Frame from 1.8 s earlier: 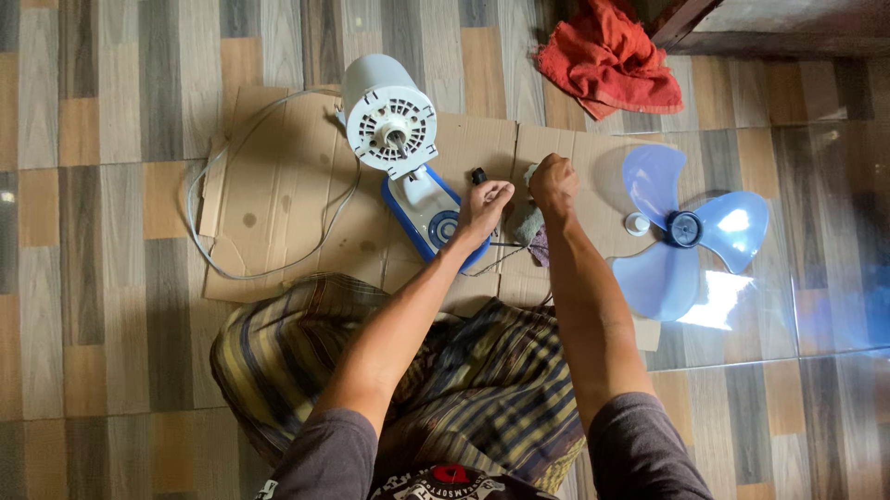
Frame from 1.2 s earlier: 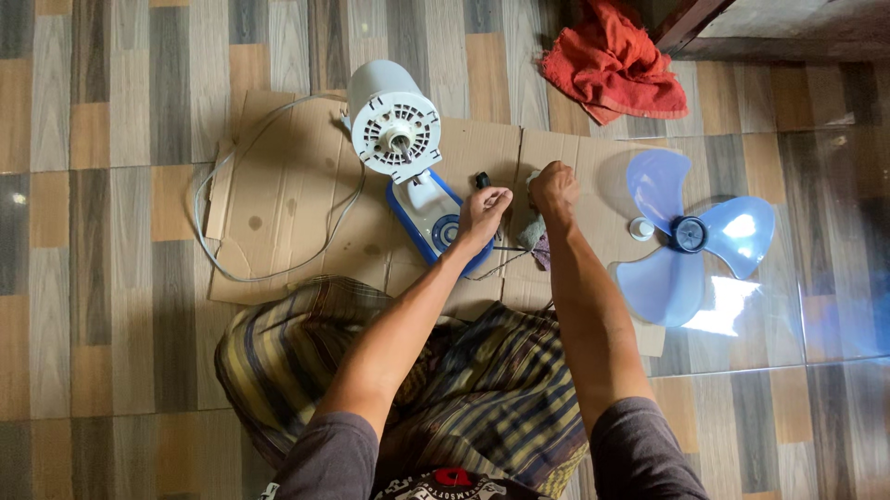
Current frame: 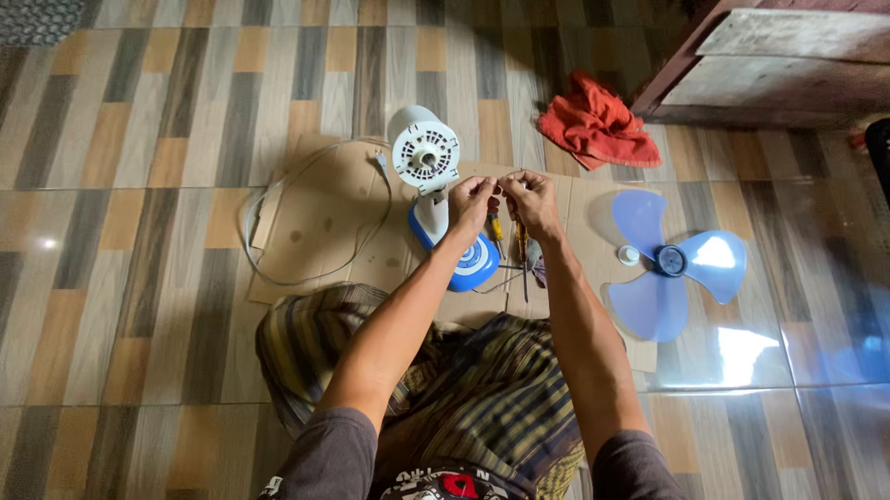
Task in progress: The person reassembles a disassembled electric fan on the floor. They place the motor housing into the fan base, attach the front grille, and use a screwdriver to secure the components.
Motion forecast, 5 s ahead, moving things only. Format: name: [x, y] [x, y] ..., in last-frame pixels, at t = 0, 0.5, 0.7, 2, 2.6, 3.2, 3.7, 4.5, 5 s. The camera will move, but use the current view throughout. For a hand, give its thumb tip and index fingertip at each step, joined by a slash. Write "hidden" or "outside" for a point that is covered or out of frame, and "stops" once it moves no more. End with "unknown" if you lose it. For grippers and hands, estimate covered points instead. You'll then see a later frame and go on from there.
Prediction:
white and blue fan body: [434, 192] [434, 192] [434, 192] [454, 191] stops
long amber-handled screwdriver: [521, 243] [516, 248] [514, 251] [507, 244] [499, 237] [498, 229] [498, 230] [509, 223] hidden
left hand: [493, 178]/[499, 184] [488, 176]/[491, 183] [484, 174]/[489, 179] [433, 174]/[431, 189] [422, 148]/[402, 124] [425, 140]/[420, 123] [426, 138]/[422, 123] [431, 138]/[426, 122] [435, 140]/[429, 122]
right hand: [507, 177]/[504, 186] [499, 176]/[497, 183] [495, 176]/[495, 179] [488, 164]/[487, 154] [478, 161]/[481, 146] [476, 159]/[476, 147] [477, 158]/[478, 147] [460, 150]/[463, 139] [455, 144]/[457, 140]

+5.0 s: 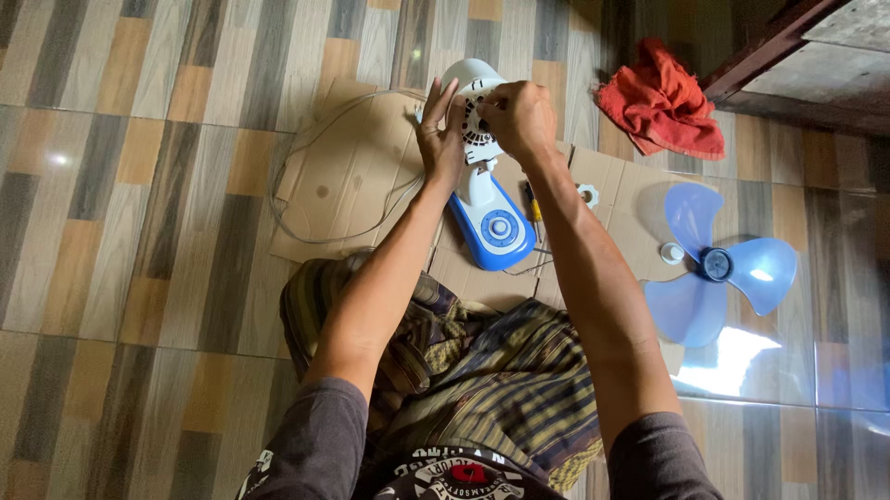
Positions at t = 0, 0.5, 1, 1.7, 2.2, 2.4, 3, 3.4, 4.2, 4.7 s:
right hand: [484, 108]/[486, 103] [481, 103]/[484, 99] [482, 99]/[493, 101] [480, 93]/[501, 99] [478, 93]/[506, 103] stops

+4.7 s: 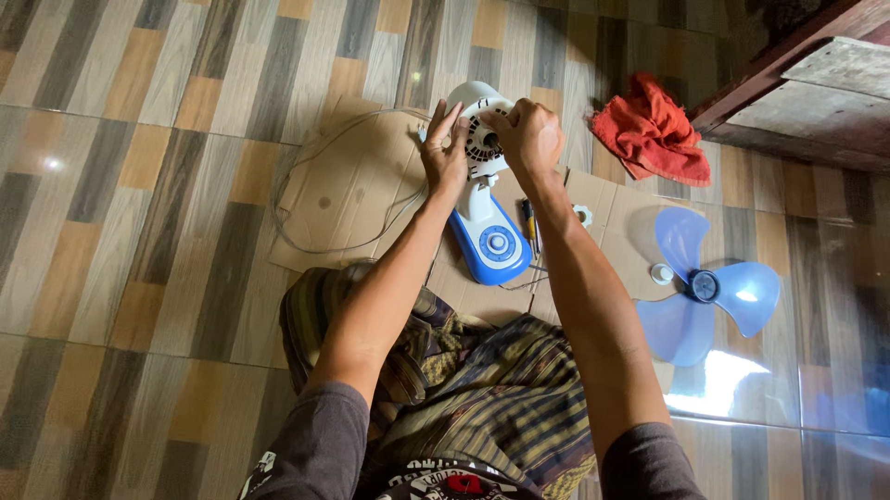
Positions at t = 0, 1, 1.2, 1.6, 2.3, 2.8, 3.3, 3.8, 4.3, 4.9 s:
white and blue fan body: [481, 176] [483, 175] [483, 173] [481, 179] [507, 215] [507, 215] [497, 202] stops
long amber-handled screwdriver: hidden [533, 195] [535, 185] [533, 157] [538, 121] [531, 133] [566, 147] [549, 167] [541, 165] [540, 164]
left hand: [466, 121]/[462, 104] [464, 119]/[459, 103] [462, 119]/[457, 103] [460, 121]/[452, 104] [519, 141]/[525, 143] [522, 122]/[532, 136] [480, 108]/[481, 117] [475, 121]/[474, 99] stops
right hand: [485, 116]/[513, 127] [551, 114]/[541, 117] [555, 120]/[548, 114] [575, 116]/[572, 118] [609, 120]/[605, 128] [573, 156]/[611, 135] [597, 169]/[618, 158] [566, 177]/[586, 168] [553, 176]/[573, 166] [553, 174]/[572, 164]

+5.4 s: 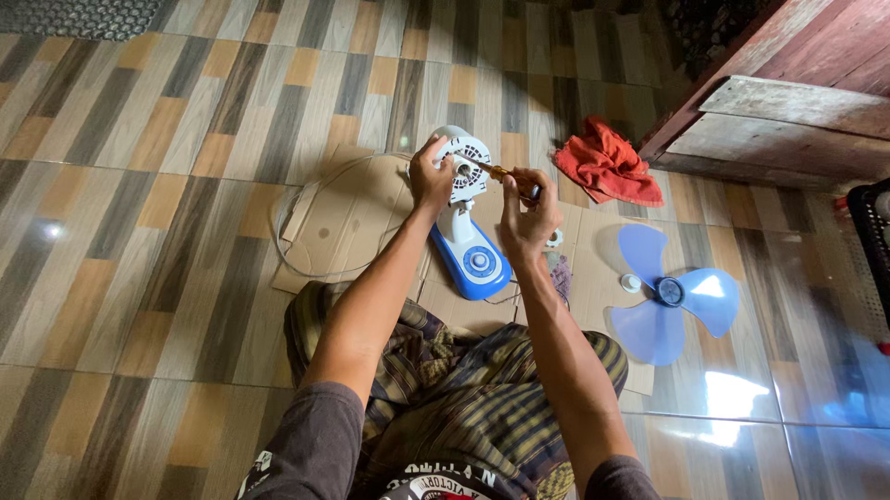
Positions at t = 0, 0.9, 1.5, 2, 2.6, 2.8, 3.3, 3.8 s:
long amber-handled screwdriver: [496, 171] [490, 172] [486, 171] [491, 166] [507, 164] [507, 164] [514, 155] [508, 159]
right hand: [509, 179]/[522, 171] [495, 183]/[514, 172] [499, 187]/[518, 156] [497, 178]/[522, 151] [520, 175]/[541, 152] [521, 174]/[540, 151] [532, 162]/[550, 141] [520, 165]/[539, 149]

